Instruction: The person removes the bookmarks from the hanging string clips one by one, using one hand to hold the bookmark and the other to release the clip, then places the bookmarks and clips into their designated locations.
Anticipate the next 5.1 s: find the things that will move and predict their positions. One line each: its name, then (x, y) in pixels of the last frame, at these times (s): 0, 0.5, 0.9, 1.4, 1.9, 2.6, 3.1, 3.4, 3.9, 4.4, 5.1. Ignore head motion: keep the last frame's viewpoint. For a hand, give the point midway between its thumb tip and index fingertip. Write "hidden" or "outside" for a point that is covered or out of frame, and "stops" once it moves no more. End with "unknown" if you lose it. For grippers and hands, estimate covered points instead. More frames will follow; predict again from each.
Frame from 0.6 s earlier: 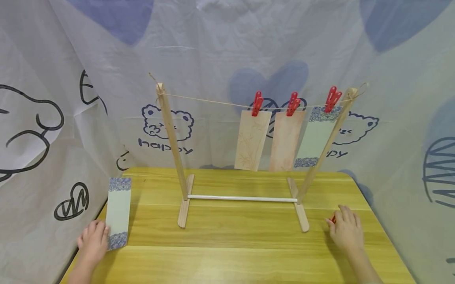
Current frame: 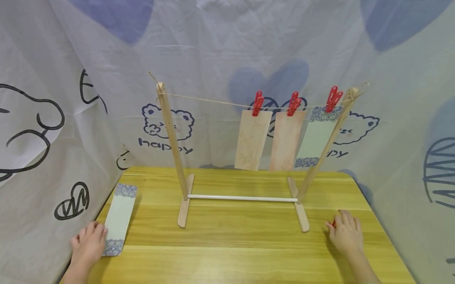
pale green bookmark with blue patterned ends: (119, 219) (123, 222) (125, 225) (125, 227) (124, 228) (124, 229) (124, 229) (124, 230) (121, 229) stops
left hand: (111, 224) (113, 225) (114, 228) (113, 231) (113, 233) (113, 235) (113, 235) (112, 235) (109, 236) stops
right hand: (324, 217) (323, 219) (322, 218) (319, 217) (318, 219) (317, 218) (313, 218) stops

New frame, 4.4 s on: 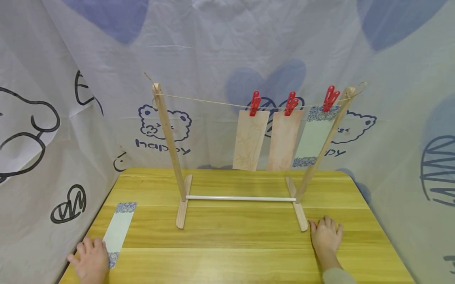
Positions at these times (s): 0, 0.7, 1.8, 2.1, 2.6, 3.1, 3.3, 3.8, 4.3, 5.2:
left hand: (105, 239) (105, 240) (113, 225) (118, 221) (130, 211) (143, 202) (150, 197) (165, 187) (178, 180) (201, 169)
right hand: (310, 217) (310, 217) (315, 203) (314, 196) (313, 186) (311, 177) (310, 174) (305, 166) (299, 156) (288, 133)

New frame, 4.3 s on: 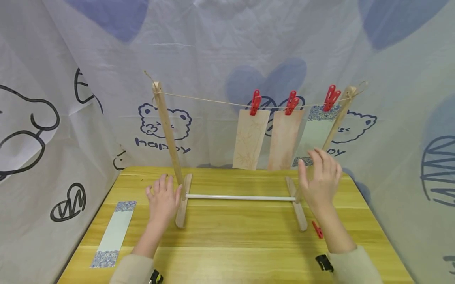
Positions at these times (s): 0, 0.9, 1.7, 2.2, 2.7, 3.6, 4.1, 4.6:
left hand: (178, 179) (200, 168) (217, 160) (223, 157) (228, 155) (234, 157) stops
right hand: (300, 156) (288, 133) (271, 119) (264, 111) (258, 103) (254, 97) stops

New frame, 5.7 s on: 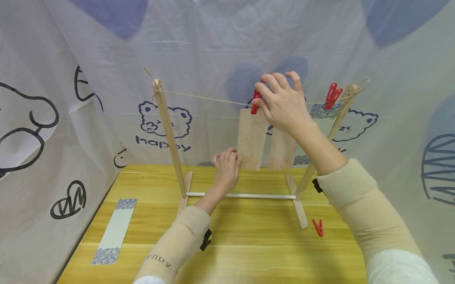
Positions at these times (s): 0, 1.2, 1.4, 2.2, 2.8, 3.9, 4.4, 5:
beige bookmark: (252, 140) (251, 140) (251, 140) (251, 143) (245, 145) (229, 150) (224, 153) (212, 156)
red clothespin: (256, 101) (257, 100) (258, 99) (265, 94) (274, 96) (285, 111) (291, 118) (298, 128)
left hand: (238, 158) (236, 161) (235, 161) (233, 163) (228, 165) (214, 170) (209, 173) (199, 175)
right hand: (252, 94) (252, 95) (253, 94) (260, 92) (270, 94) (284, 112) (289, 118) (295, 128)

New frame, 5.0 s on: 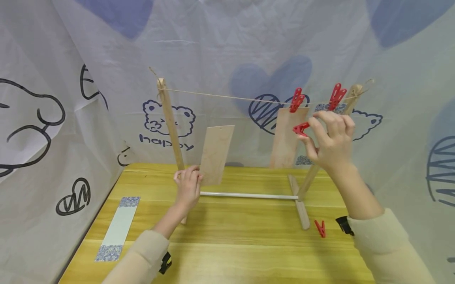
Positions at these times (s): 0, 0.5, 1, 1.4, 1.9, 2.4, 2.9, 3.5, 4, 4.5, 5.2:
beige bookmark: (215, 155) (207, 159) (199, 162) (193, 165) (186, 168) (180, 172) (172, 175) (166, 180) (160, 183) (155, 188) (148, 194)
red clothespin: (301, 128) (310, 135) (318, 142) (322, 146) (327, 152) (330, 158) (332, 164) (334, 168) (336, 171) (339, 177) (341, 185)
left hand: (202, 174) (195, 178) (188, 181) (183, 185) (178, 189) (171, 193) (165, 196) (159, 201) (155, 204) (150, 209) (144, 214)
right hand: (298, 128) (306, 136) (313, 142) (318, 146) (322, 151) (325, 157) (327, 162) (329, 167) (330, 170) (331, 175) (333, 182)

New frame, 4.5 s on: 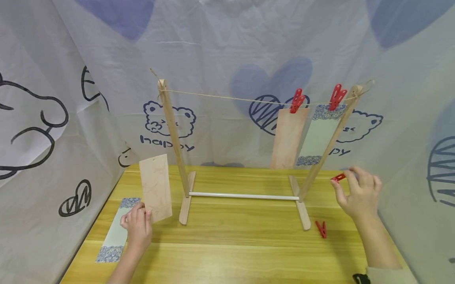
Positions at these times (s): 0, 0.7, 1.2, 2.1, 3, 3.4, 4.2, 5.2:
beige bookmark: (156, 189) (149, 195) (147, 199) (144, 206) (141, 211) (138, 214) (137, 217) (134, 222)
red clothespin: (339, 177) (341, 185) (343, 189) (346, 202) (344, 215) (343, 220) (341, 225) (339, 229)
left hand: (152, 210) (145, 214) (141, 217) (136, 222) (132, 226) (130, 228) (127, 231) (122, 233)
right hand: (332, 175) (333, 182) (334, 186) (336, 196) (334, 209) (333, 213) (330, 218) (328, 221)

